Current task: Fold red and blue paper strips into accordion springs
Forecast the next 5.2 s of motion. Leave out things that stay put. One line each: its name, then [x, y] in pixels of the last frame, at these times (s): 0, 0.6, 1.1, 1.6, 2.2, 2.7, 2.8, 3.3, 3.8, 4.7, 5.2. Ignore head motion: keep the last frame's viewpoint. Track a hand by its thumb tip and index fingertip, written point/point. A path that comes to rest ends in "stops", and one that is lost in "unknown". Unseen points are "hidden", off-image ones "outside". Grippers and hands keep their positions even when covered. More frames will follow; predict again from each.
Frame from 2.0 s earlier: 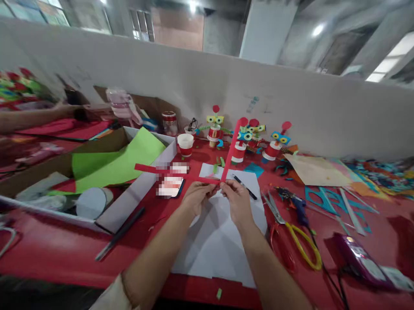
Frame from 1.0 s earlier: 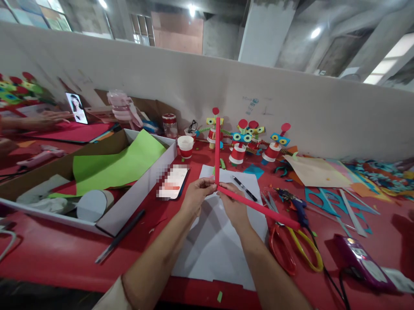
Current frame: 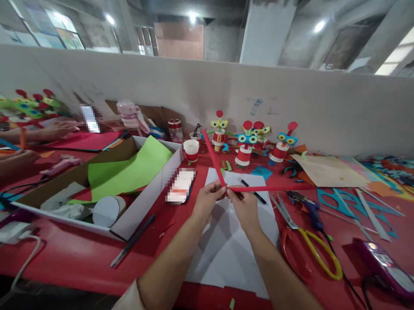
joined red paper strips: [226, 188] [225, 190] [227, 189] [227, 189] [225, 191] [231, 191] [228, 191] [230, 190] [227, 190] [239, 187] [241, 187]
left hand: [230, 188]/[227, 189] [230, 187]/[226, 194] [232, 189]/[228, 193] [232, 190]/[228, 194] [230, 186]/[224, 195] [233, 190]/[231, 192] [230, 191]/[229, 193] [231, 188]/[229, 193] [229, 188]/[226, 192] [223, 193]/[228, 184] [225, 196]/[234, 196]
right hand: [228, 189]/[226, 190] [229, 190]/[226, 193] [230, 189]/[229, 190] [230, 189]/[229, 191] [228, 190]/[227, 192] [233, 188]/[232, 191] [232, 188]/[231, 192] [233, 188]/[232, 190] [230, 190]/[232, 190] [240, 184]/[239, 191] [242, 184]/[242, 192]

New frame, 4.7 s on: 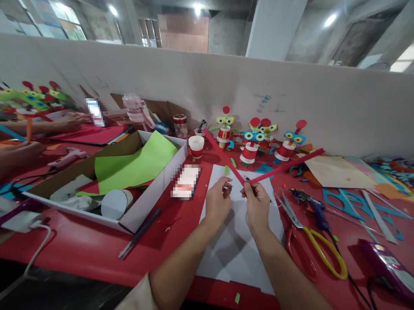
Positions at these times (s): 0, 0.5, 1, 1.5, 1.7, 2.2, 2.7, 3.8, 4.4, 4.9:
joined red paper strips: [246, 184] [248, 184] [246, 185] [245, 185] [245, 186] [239, 185] [236, 186] stops
left hand: [230, 190]/[234, 181] [231, 193]/[240, 194] [229, 184]/[224, 171] [223, 187]/[223, 181] [220, 185]/[221, 177] [240, 187]/[240, 190] [238, 184]/[234, 189] [233, 185]/[229, 183] [236, 188]/[232, 183] [237, 186]/[233, 181]
right hand: [247, 182]/[245, 188] [249, 181]/[249, 190] [247, 182]/[247, 190] [246, 181]/[246, 190] [245, 182]/[245, 190] [241, 183]/[240, 189] [237, 184]/[236, 189] [238, 184]/[237, 186] [236, 187]/[234, 184] [236, 186]/[235, 183]

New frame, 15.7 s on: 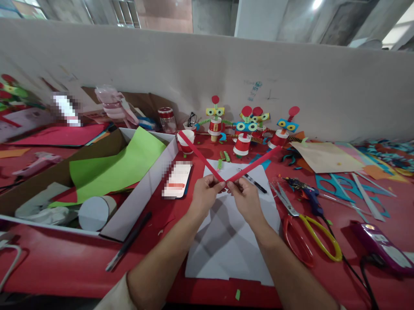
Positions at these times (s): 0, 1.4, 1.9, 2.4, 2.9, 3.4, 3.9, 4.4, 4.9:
joined red paper strips: [226, 183] [224, 179] [228, 180] [228, 179] [233, 178] [229, 178] [228, 179] stops
left hand: [227, 183]/[222, 187] [225, 178]/[222, 179] [227, 179]/[226, 180] [227, 177]/[225, 180] [232, 184]/[231, 181] [230, 181]/[228, 181] [228, 182]/[225, 179] [230, 180]/[228, 180] [228, 181]/[224, 178]

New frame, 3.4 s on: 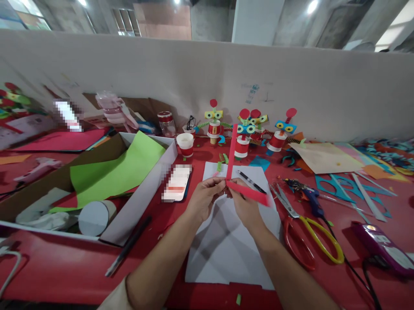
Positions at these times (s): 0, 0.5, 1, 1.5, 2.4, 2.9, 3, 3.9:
right hand: [229, 182]/[227, 190] [229, 182]/[226, 190] [228, 182]/[227, 192] [225, 187]/[221, 187] [230, 184]/[229, 190] [226, 184]/[226, 195] [227, 185]/[228, 196] [229, 186]/[229, 179]

